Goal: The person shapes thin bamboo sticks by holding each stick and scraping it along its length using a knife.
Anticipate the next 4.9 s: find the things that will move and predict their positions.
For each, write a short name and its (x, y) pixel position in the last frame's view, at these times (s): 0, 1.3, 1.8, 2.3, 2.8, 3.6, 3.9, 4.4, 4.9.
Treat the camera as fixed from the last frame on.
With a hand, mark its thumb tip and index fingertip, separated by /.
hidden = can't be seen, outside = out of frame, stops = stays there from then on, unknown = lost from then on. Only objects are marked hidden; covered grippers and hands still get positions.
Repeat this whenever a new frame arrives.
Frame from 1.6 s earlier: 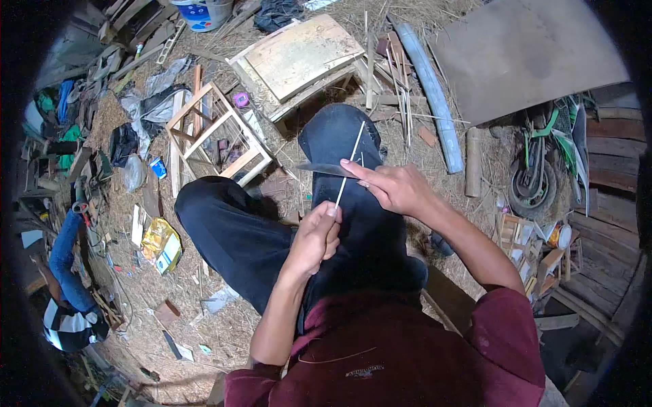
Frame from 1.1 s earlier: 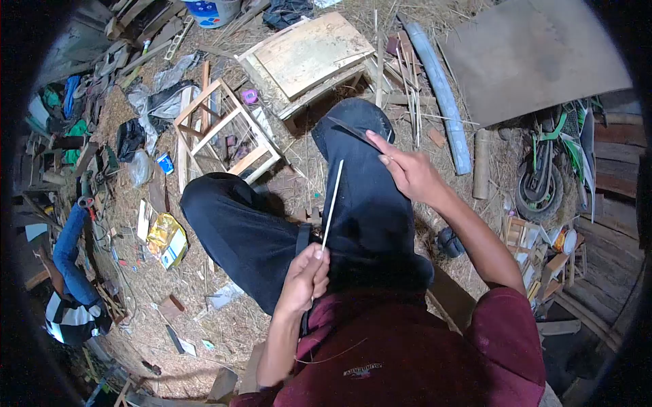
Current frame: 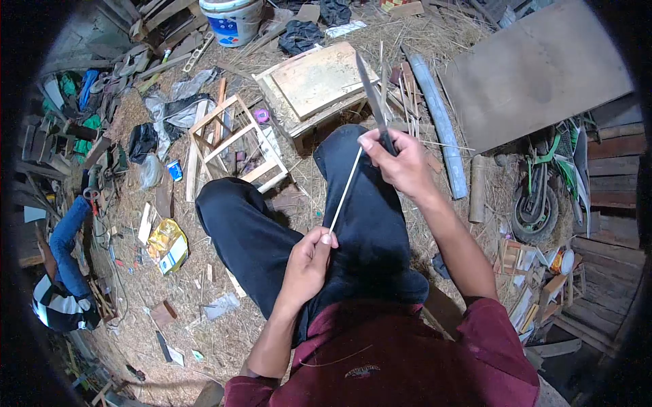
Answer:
thin bamboo stick: (334, 222) (347, 206) (349, 215) (345, 211) (342, 229) (342, 217) (335, 222) (324, 247) (297, 189)
black-handled knife: (380, 118) (361, 177) (367, 169) (353, 195) (364, 172) (360, 185) (373, 170) (374, 160) (356, 96)
left hand: (329, 235)/(334, 247) (345, 210)/(349, 216) (343, 224)/(347, 227) (349, 203)/(355, 211) (337, 234)/(343, 242) (340, 221)/(342, 228) (335, 224)/(339, 228) (323, 250)/(329, 252) (294, 176)/(298, 143)
right hand: (365, 140)/(364, 144) (380, 195)/(363, 170) (381, 186)/(365, 161) (376, 209)/(353, 189) (379, 192)/(362, 170) (374, 201)/(357, 177) (380, 187)/(371, 160) (384, 175)/(378, 148) (372, 93)/(348, 97)

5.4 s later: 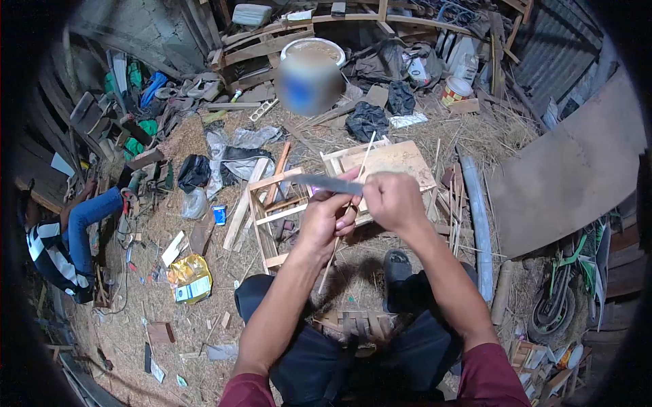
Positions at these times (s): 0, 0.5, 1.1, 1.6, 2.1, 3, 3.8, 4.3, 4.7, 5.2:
thin bamboo stick: (346, 212) (329, 215) (335, 191) (342, 173) (359, 173) (363, 174) (364, 176) (377, 168) (393, 177) (352, 160)
black-handled knife: (349, 187) (361, 182) (390, 148) (377, 180) (388, 166) (366, 180) (375, 174) (414, 144) (417, 137) (441, 148)
left hand: (351, 190)/(355, 172) (333, 200)/(338, 186) (333, 182)/(337, 179) (333, 163)/(335, 162) (329, 156)/(329, 152) (349, 164)/(348, 159) (337, 158)/(336, 159) (338, 175)/(334, 173) (360, 216)/(373, 216) (345, 202)/(354, 200)
right hand: (370, 181)/(372, 191) (375, 175)/(379, 193) (389, 158)/(381, 175) (366, 200)/(370, 208) (385, 176)/(390, 176) (372, 192)/(375, 191) (377, 186)/(380, 181) (399, 156)/(403, 154) (405, 156)/(405, 147) (461, 156)/(441, 183)

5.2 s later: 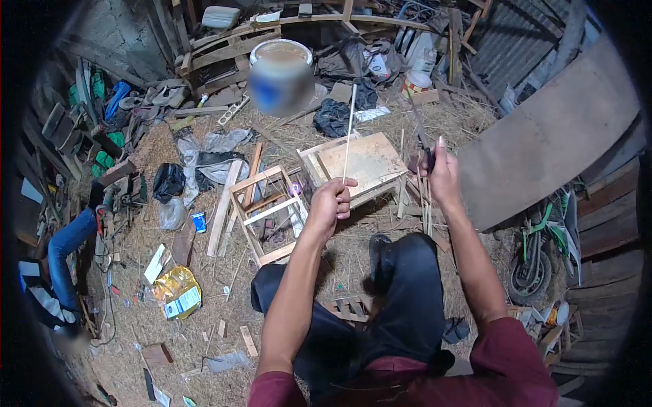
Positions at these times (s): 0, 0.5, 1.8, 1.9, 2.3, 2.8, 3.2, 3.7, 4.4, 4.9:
thin bamboo stick: (347, 151) (404, 217) (409, 242) (404, 251) (387, 276) (414, 218) (409, 231) (372, 262) (413, 234) (375, 268)
black-handled knife: (423, 135) (386, 255) (406, 252) (410, 246) (418, 229) (398, 243) (403, 230) (431, 225) (398, 246) (432, 221)
left hand: (344, 187)/(352, 186) (393, 260)/(399, 269) (390, 279)/(395, 290) (386, 287)/(391, 297) (360, 325)/(364, 336) (401, 246)/(407, 254) (393, 264)/(395, 277) (350, 302)/(352, 315) (395, 266)/(397, 280) (349, 309)/(354, 323)
right hand: (440, 141)/(424, 164) (410, 250)/(410, 256) (426, 247)/(425, 255) (429, 245)/(428, 254) (438, 233)/(433, 244) (419, 239)/(417, 248) (423, 231)/(423, 241) (444, 228)/(438, 238) (422, 238)/(421, 248) (448, 228)/(443, 240)

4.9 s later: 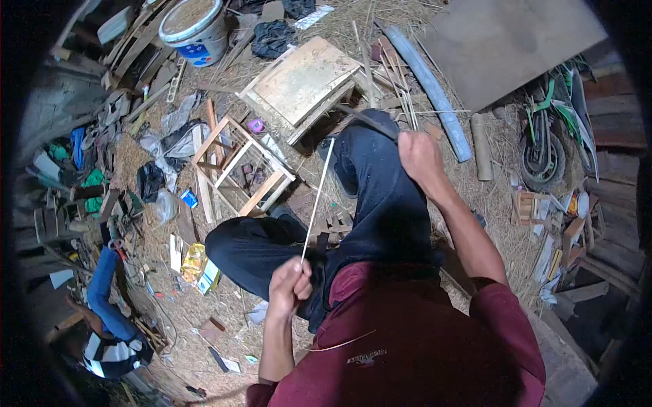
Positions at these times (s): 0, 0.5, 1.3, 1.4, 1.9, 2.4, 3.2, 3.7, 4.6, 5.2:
thin bamboo stick: (316, 207) (363, 128) (356, 191) (355, 199) (360, 127) (354, 180) (370, 138) (355, 211) (356, 177) (368, 144)
black-handled knife: (381, 127) (349, 174) (372, 141) (379, 136) (357, 171) (365, 160) (364, 172) (376, 151) (372, 164) (364, 180)
left hand: (297, 261)/(308, 273) (349, 178)/(360, 188) (335, 239)/(340, 255) (332, 250)/(336, 264) (348, 173)/(353, 188) (337, 234)/(343, 248) (358, 185)/(362, 192) (334, 260)/(338, 274) (341, 223)/(346, 239) (353, 193)/(357, 204)
right hand: (403, 133)/(404, 147) (373, 162)/(380, 169) (395, 139)/(398, 149) (401, 136)/(404, 148) (380, 160)/(385, 168) (387, 153)/(394, 164) (386, 162)/(392, 170) (399, 150)/(402, 158) (394, 161)/(399, 169) (389, 171)/(393, 179)

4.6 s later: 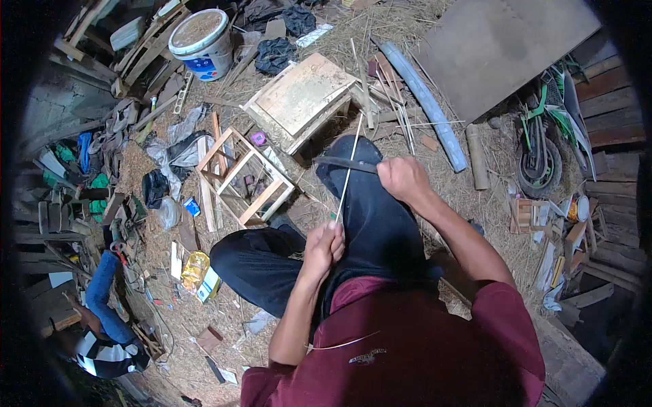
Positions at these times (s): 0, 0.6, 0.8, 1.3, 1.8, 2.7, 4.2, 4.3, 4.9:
thin bamboo stick: (347, 176) (357, 145) (358, 145) (352, 210) (356, 136) (340, 214) (331, 222) (329, 204) (354, 146)
black-handled knife: (364, 167) (355, 180) (354, 179) (381, 151) (359, 179) (374, 163) (388, 141) (386, 139) (350, 173)
left hand: (333, 220)/(339, 235) (343, 190)/(349, 202) (344, 188)/(349, 199) (333, 255)/(337, 267) (344, 190)/(350, 195) (325, 265)/(331, 270) (316, 273)/(324, 281) (316, 257)/(325, 265) (340, 198)/(341, 198)
right hand: (384, 162)/(389, 172) (378, 171)/(383, 180) (374, 171)/(379, 180) (397, 152)/(402, 164) (379, 168)/(385, 179) (394, 160)/(397, 170) (403, 144)/(403, 156) (399, 143)/(398, 154) (369, 165)/(375, 175)

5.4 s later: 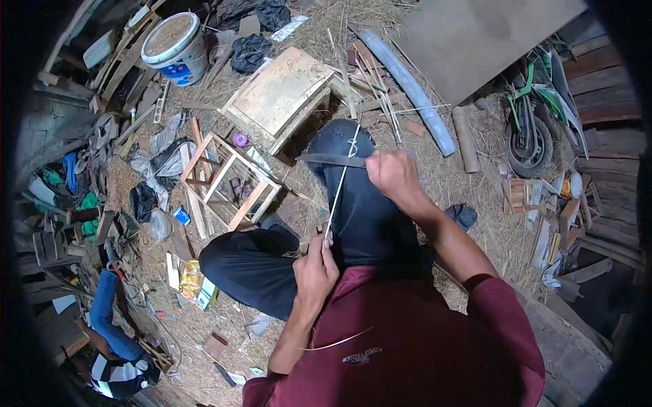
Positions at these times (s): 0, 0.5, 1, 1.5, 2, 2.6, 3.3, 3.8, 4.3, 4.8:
thin bamboo stick: (339, 188) (338, 208) (277, 207) (306, 157) (316, 157) (328, 158) (350, 151) (329, 228) (337, 152) (337, 197)
black-handled knife: (351, 162) (361, 158) (397, 113) (337, 96) (348, 124) (331, 184) (354, 169) (360, 161) (336, 183) (349, 162)
left hand: (324, 242)/(326, 239) (318, 269)/(322, 267) (281, 267)/(285, 265) (305, 232)/(305, 228) (309, 203)/(320, 209) (323, 204)/(331, 210) (339, 194)/(345, 204) (314, 281)/(322, 286) (329, 189)/(337, 197) (325, 244)/(332, 250)
right hand: (371, 153)/(377, 164) (382, 151)/(386, 160) (407, 112)/(392, 139) (314, 123)/(310, 130) (339, 130)/(342, 144) (348, 173)/(360, 179) (373, 164)/(380, 173) (379, 160)/(386, 169) (355, 176)/(364, 179) (369, 157)/(376, 166)

